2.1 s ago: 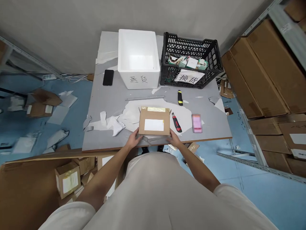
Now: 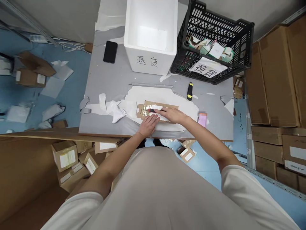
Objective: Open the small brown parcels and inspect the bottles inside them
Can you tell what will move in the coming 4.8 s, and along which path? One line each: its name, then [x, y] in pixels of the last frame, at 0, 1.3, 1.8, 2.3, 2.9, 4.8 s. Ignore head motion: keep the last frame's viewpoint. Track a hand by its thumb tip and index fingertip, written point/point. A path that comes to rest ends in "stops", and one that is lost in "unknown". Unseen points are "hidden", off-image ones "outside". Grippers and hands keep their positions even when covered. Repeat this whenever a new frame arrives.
small brown cardboard parcel: [157, 111] [160, 114] [161, 113] [160, 113] [159, 112] [213, 172]
red and black utility knife: [155, 111] [197, 113] [184, 116] stops
crumpled white paper: [114, 110] [114, 110] [114, 110] [121, 109] [128, 110] hidden
left hand: [154, 126]/[160, 119] [154, 127]/[160, 119] [156, 127]/[160, 119] [126, 109]/[119, 104] [134, 111]/[123, 105] unknown
right hand: [164, 115]/[154, 111] [207, 123]/[199, 113] [184, 124]/[186, 117] [168, 117]/[178, 107] [169, 117]/[176, 108] [219, 186]/[219, 183]

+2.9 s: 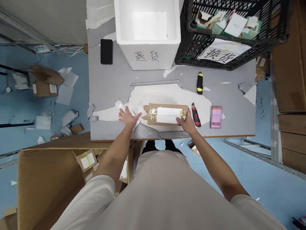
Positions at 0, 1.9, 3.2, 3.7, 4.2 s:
small brown cardboard parcel: [166, 114] [227, 169] hidden hidden hidden
right hand: [177, 118]/[186, 106] [238, 186]/[238, 181] [96, 167]/[88, 160] [98, 162]/[95, 156] [110, 173]/[107, 164]

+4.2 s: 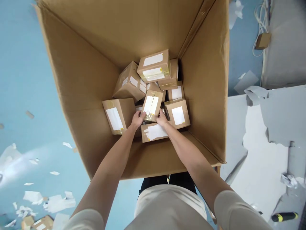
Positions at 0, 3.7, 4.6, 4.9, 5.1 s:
small brown cardboard parcel: [152, 105] [281, 217] [271, 210] stops
left hand: [145, 112]/[144, 112] [268, 204]/[262, 190] [279, 195]/[262, 185] [257, 201]/[252, 184] [261, 205]/[252, 186]
right hand: [151, 116]/[157, 106] outside/[266, 223] outside/[259, 214] [246, 225]/[252, 216] [248, 224]/[252, 216]

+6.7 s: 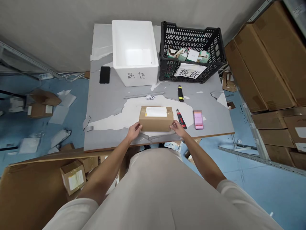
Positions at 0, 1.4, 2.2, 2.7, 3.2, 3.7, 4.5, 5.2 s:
red and black utility knife: [181, 119] [181, 119] [180, 116] [170, 110] [146, 115] [147, 113] [179, 114] [188, 115]
left hand: [142, 126]/[142, 122] [142, 118]/[142, 118] [145, 121]/[141, 116] [150, 130]/[152, 122] [148, 128]/[152, 121] [146, 126]/[152, 121] [145, 126]/[152, 121] [151, 125]/[153, 120]
right hand: [170, 126]/[170, 123] [171, 117]/[169, 119] [179, 124]/[181, 118] [175, 118]/[172, 106] [157, 117]/[151, 112] [160, 115]/[150, 112] [191, 116]/[179, 113] [192, 122]/[189, 113]

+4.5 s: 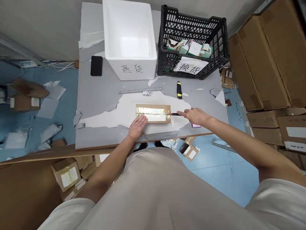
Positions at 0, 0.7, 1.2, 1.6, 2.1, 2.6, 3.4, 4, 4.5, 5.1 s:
red and black utility knife: [178, 114] [186, 116] [181, 120] [180, 120] [180, 120] [180, 121] [181, 129] [178, 121] [175, 102] [166, 95]
left hand: [142, 124]/[149, 119] [148, 124]/[150, 118] [155, 125]/[152, 105] unknown
right hand: [190, 116]/[177, 112] [191, 121]/[188, 112] [182, 125]/[182, 118] [180, 126]/[182, 119] [180, 126]/[182, 119] [180, 126]/[181, 119] [182, 133]/[180, 126] [176, 124]/[174, 122] [174, 103]/[174, 104] [164, 96]/[165, 96]

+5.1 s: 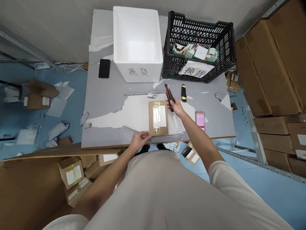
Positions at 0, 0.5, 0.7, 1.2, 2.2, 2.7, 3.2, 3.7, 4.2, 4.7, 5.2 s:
red and black utility knife: [170, 98] [176, 130] [173, 130] [179, 105] [180, 121] [181, 123] [183, 129] [182, 139] [185, 121] [180, 118] [181, 129]
left hand: [151, 137]/[149, 134] [152, 106]/[150, 101] [153, 107]/[150, 104] [144, 121]/[140, 122] [158, 128]/[156, 107] [158, 127]/[155, 107] [158, 128]/[156, 108] [157, 127]/[156, 108] [158, 123]/[156, 110] [155, 133]/[155, 123] [153, 135]/[155, 124]
right hand: [169, 99]/[170, 99] [176, 132]/[175, 131] [173, 133]/[172, 132] [178, 106]/[179, 106] [181, 126]/[182, 119] [183, 128]/[182, 120] [185, 133]/[183, 124] [184, 141]/[181, 133] [185, 128]/[187, 121] [180, 122]/[184, 115] [161, 111]/[161, 109]

